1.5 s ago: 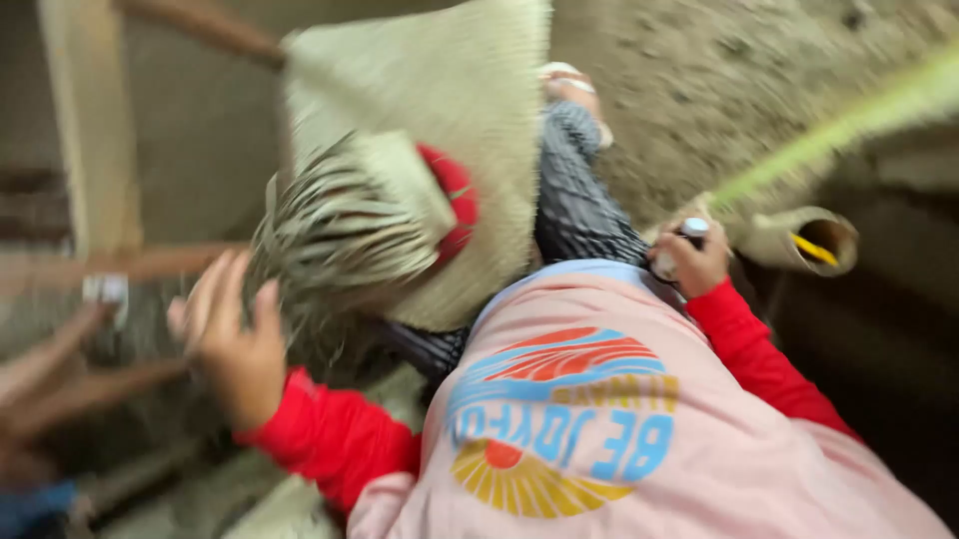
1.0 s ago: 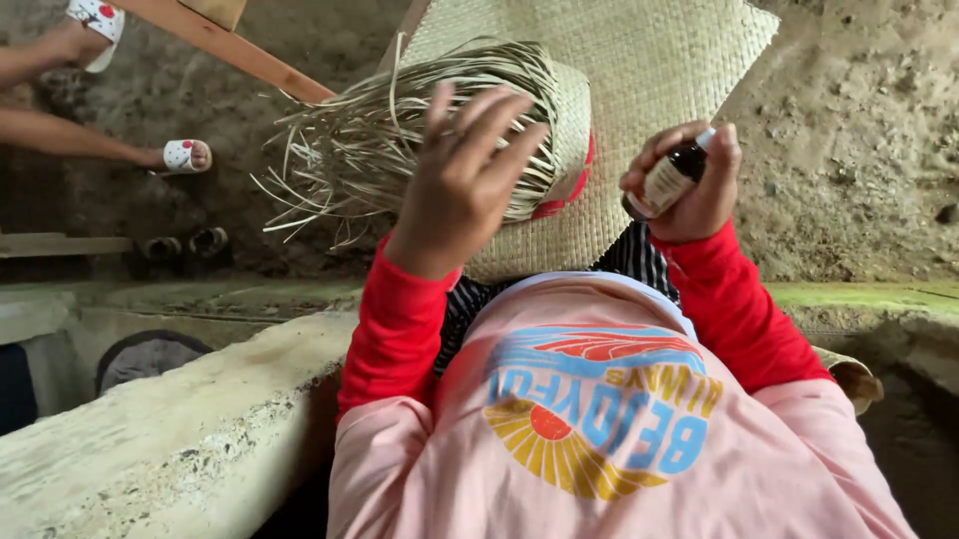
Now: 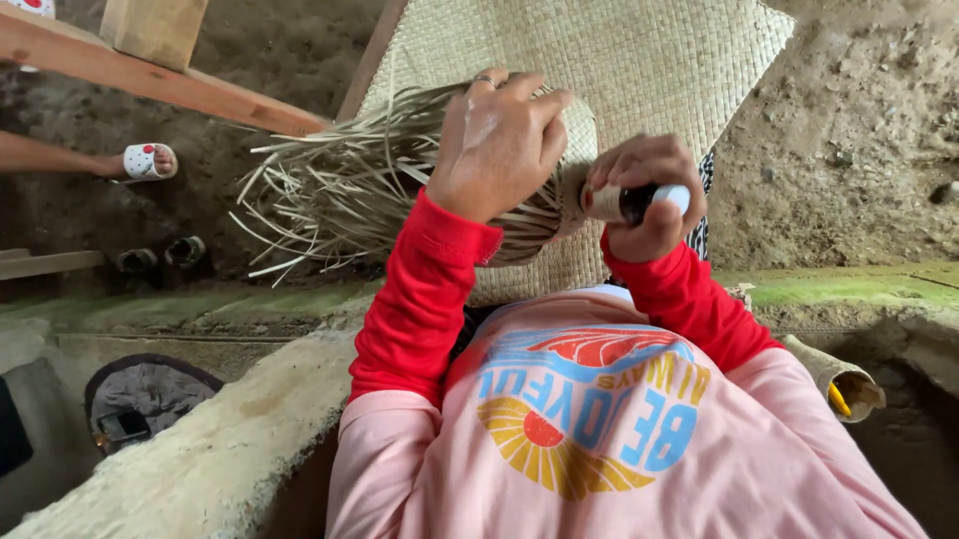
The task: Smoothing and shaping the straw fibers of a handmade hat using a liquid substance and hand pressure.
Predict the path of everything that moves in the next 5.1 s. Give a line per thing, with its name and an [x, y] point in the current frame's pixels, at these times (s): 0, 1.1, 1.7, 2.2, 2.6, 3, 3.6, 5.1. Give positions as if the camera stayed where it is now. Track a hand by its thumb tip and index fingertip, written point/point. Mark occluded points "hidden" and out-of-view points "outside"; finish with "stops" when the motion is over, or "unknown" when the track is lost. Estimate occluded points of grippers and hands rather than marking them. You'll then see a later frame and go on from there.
small brown bottle with white cap: [632, 202] [632, 195] [628, 186] [630, 186] [631, 114] [635, 212] [648, 169] [596, 79]
left hand: [552, 118]/[563, 96] [542, 111]/[540, 80] [540, 114]/[539, 79] [562, 110]/[548, 77] [552, 114]/[552, 92] [547, 111]/[552, 84] [530, 116]/[538, 81] [556, 106]/[548, 91]
right hand: [676, 202]/[625, 183] [673, 188]/[624, 174] [662, 177]/[613, 167] [666, 180]/[621, 165] [695, 75]/[630, 73] [684, 222]/[627, 197] [710, 150]/[653, 149] [648, 25]/[601, 44]

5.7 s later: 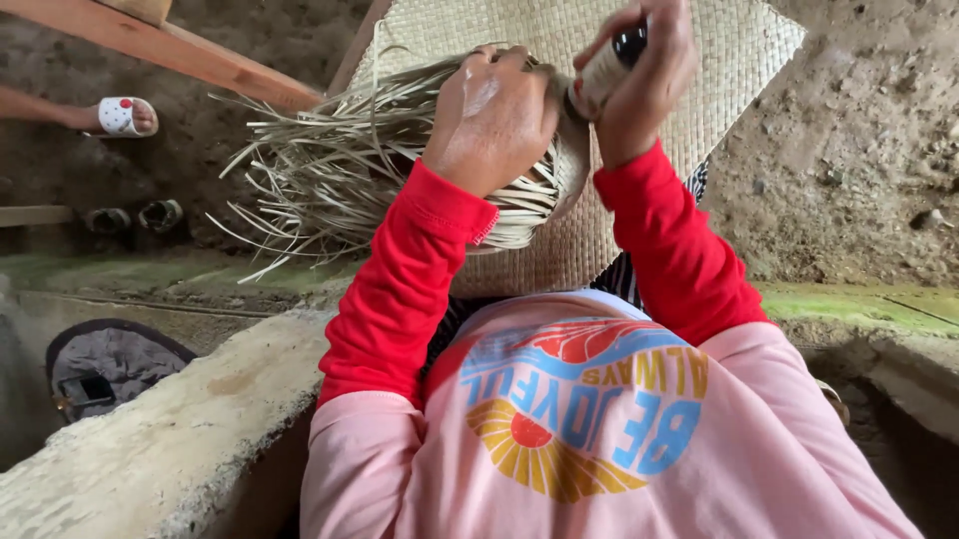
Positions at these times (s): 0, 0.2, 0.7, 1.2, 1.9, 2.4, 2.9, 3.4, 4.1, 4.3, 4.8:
unfinished woven straw hat on a red mold: [427, 159] [426, 160] [428, 157] [433, 155] [427, 157] [430, 142] [426, 137] [432, 154] [430, 138] [429, 140] [433, 159]
small brown bottle with white cap: [610, 67] [633, 143] [617, 93] [603, 75] [633, 133] [619, 208] [611, 162] [630, 208] [613, 191] [611, 188] [645, 198]
left hand: [553, 90]/[537, 94] [538, 90]/[537, 82] [543, 99]/[535, 85] [551, 88]/[538, 90] [544, 82]/[537, 80] [547, 77]/[533, 76] [557, 79]/[565, 47] [555, 83]/[550, 85] [550, 75]/[546, 66] [552, 75]/[549, 67] [555, 87]/[560, 70]
right hand: [677, 16]/[620, 24] [700, 125]/[638, 122] [681, 55]/[621, 57] [668, 11]/[612, 23] [683, 124]/[630, 112] [637, 232]/[612, 189] [663, 174]/[612, 146] [680, 225]/[631, 195] [661, 209]/[608, 178] [659, 204]/[609, 173] [713, 198]/[656, 178]

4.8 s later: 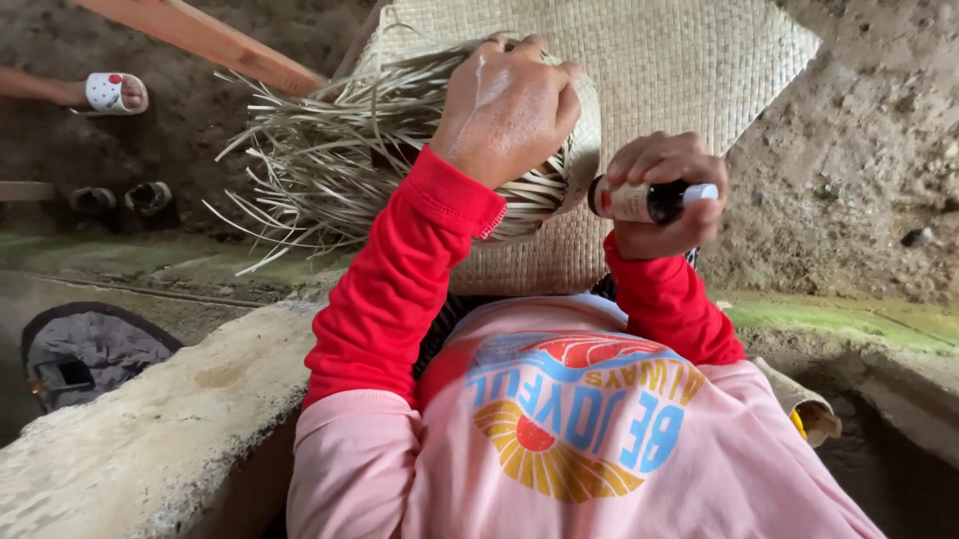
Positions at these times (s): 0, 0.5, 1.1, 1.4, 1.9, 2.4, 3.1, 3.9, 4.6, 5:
small brown bottle with white cap: [649, 199] [637, 158] [642, 171] [629, 108] [665, 150] [626, 97] [609, 73] [595, 44] [591, 35] [599, 32]
left hand: [564, 85]/[569, 69] [565, 86]/[572, 63] [561, 76]/[559, 60] [559, 97]/[557, 64] [559, 70]/[550, 54] [566, 84]/[552, 54] [570, 75]/[553, 65] [555, 81]/[544, 74] [545, 74]/[543, 50] [546, 81]/[537, 62]
right hand: [716, 202]/[661, 181] [688, 150]/[635, 143] [693, 170]/[642, 151] [688, 77]/[629, 79] [743, 137]/[679, 123] [682, 47]/[616, 77] [656, 4]/[599, 33] outside/[570, 20] outside/[565, 3] outside

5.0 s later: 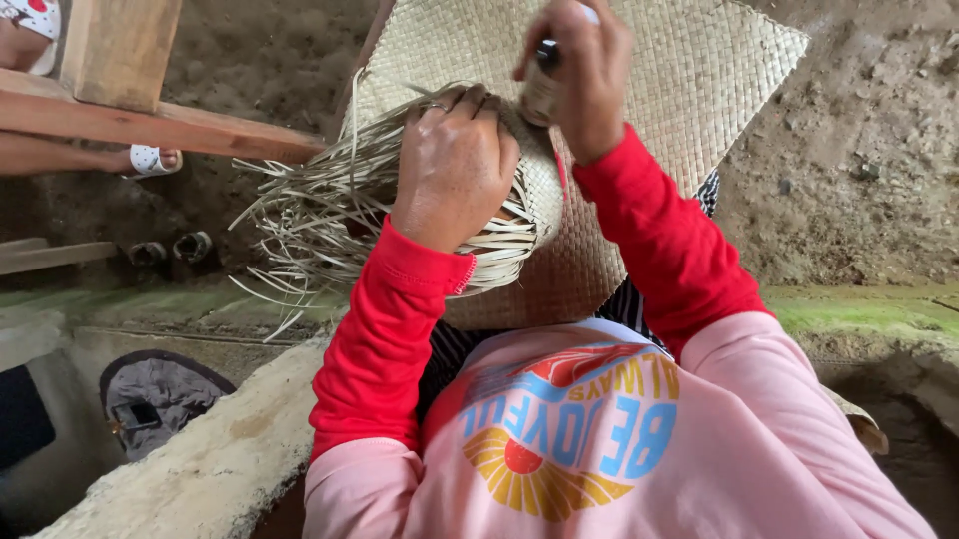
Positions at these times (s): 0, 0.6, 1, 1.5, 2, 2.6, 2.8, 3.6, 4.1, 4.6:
unfinished woven straw hat on a red mold: [417, 192] [415, 193] [415, 192] [414, 196] [412, 193] [415, 194] [414, 196] [413, 195] [415, 197] [421, 240]
small brown bottle with white cap: [545, 75] [530, 79] [557, 124] [597, 187] [585, 153] [556, 112] [597, 182] [595, 192] [598, 194] [614, 91]
left hand: [503, 127]/[494, 109] [507, 128]/[496, 115] [513, 124]/[499, 118] [512, 121]/[499, 98] [504, 114]/[492, 106] [513, 109]/[493, 111] [513, 109]/[511, 86] [510, 105]/[502, 93] [513, 93]/[497, 122] [440, 172]/[432, 133]
right hand: [560, 19]/[534, 32] [540, 22]/[512, 48] [570, 81]/[541, 99] [639, 170]/[597, 162] [630, 127]/[580, 126] [601, 52]/[549, 77] [640, 161]/[592, 162] [636, 184]/[591, 170] [633, 186]/[596, 174] [663, 40]/[630, 47]

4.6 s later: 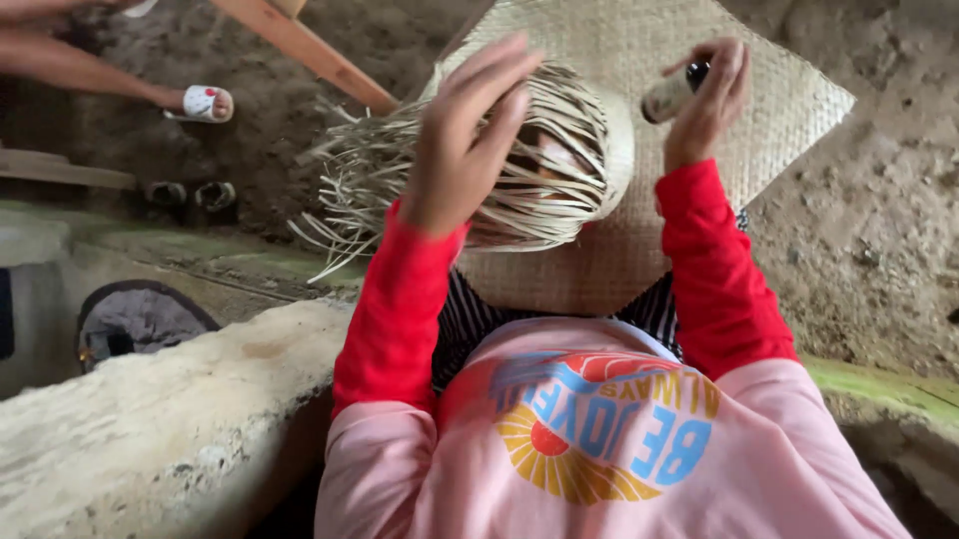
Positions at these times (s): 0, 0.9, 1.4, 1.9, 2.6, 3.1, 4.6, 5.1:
unfinished woven straw hat on a red mold: [494, 159] [517, 133] [509, 142] [523, 126] [509, 139] [520, 141] [495, 150] [491, 142]
small brown bottle with white cap: [677, 91] [665, 98] [665, 98] [665, 98] [665, 98] [665, 98] [652, 58] [636, 35]
left hand: [530, 99]/[538, 55] [462, 187]/[451, 174] [432, 117]/[437, 119] [425, 108]/[419, 117] [381, 110]/[370, 117] [219, 198]/[151, 189] [587, 74]/[575, 90] [585, 55]/[567, 74]
right hand: [735, 50]/[700, 55] [660, 139]/[635, 159] [670, 104]/[630, 94] [633, 170]/[647, 97] [635, 143]/[628, 86] [696, 153]/[687, 137] [695, 1]/[678, 23] outside

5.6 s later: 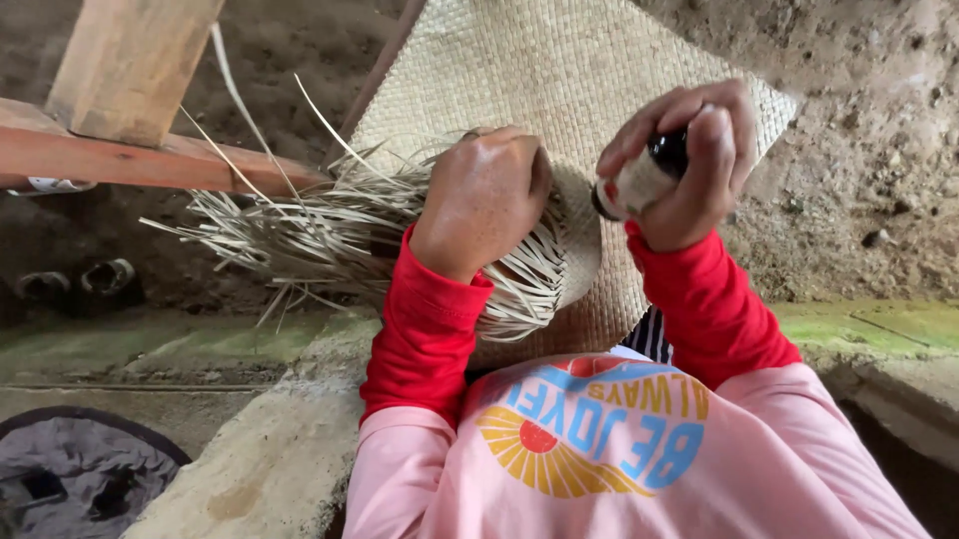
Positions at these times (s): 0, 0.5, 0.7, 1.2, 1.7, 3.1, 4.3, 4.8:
unfinished woven straw hat on a red mold: [457, 243] [457, 245] [461, 257] [460, 259] [460, 259] [457, 260] [458, 256] [463, 263]
small brown bottle with white cap: [647, 174] [605, 147] [597, 146] [635, 198] [601, 156] [646, 230] [634, 230] [654, 205]
left hand: [538, 163]/[529, 173] [542, 170]/[536, 179] [551, 182]/[541, 189] [546, 178]/[533, 200] [549, 179]/[542, 190] [565, 162]/[530, 195] [554, 163]/[545, 189] [555, 167]/[547, 182]
right hand: [717, 119]/[673, 127] [628, 77]/[605, 100] [627, 77]/[600, 91] [679, 142]/[642, 153] [653, 93]/[616, 105] [700, 198]/[659, 189] [696, 203]/[653, 189] [736, 172]/[678, 163]

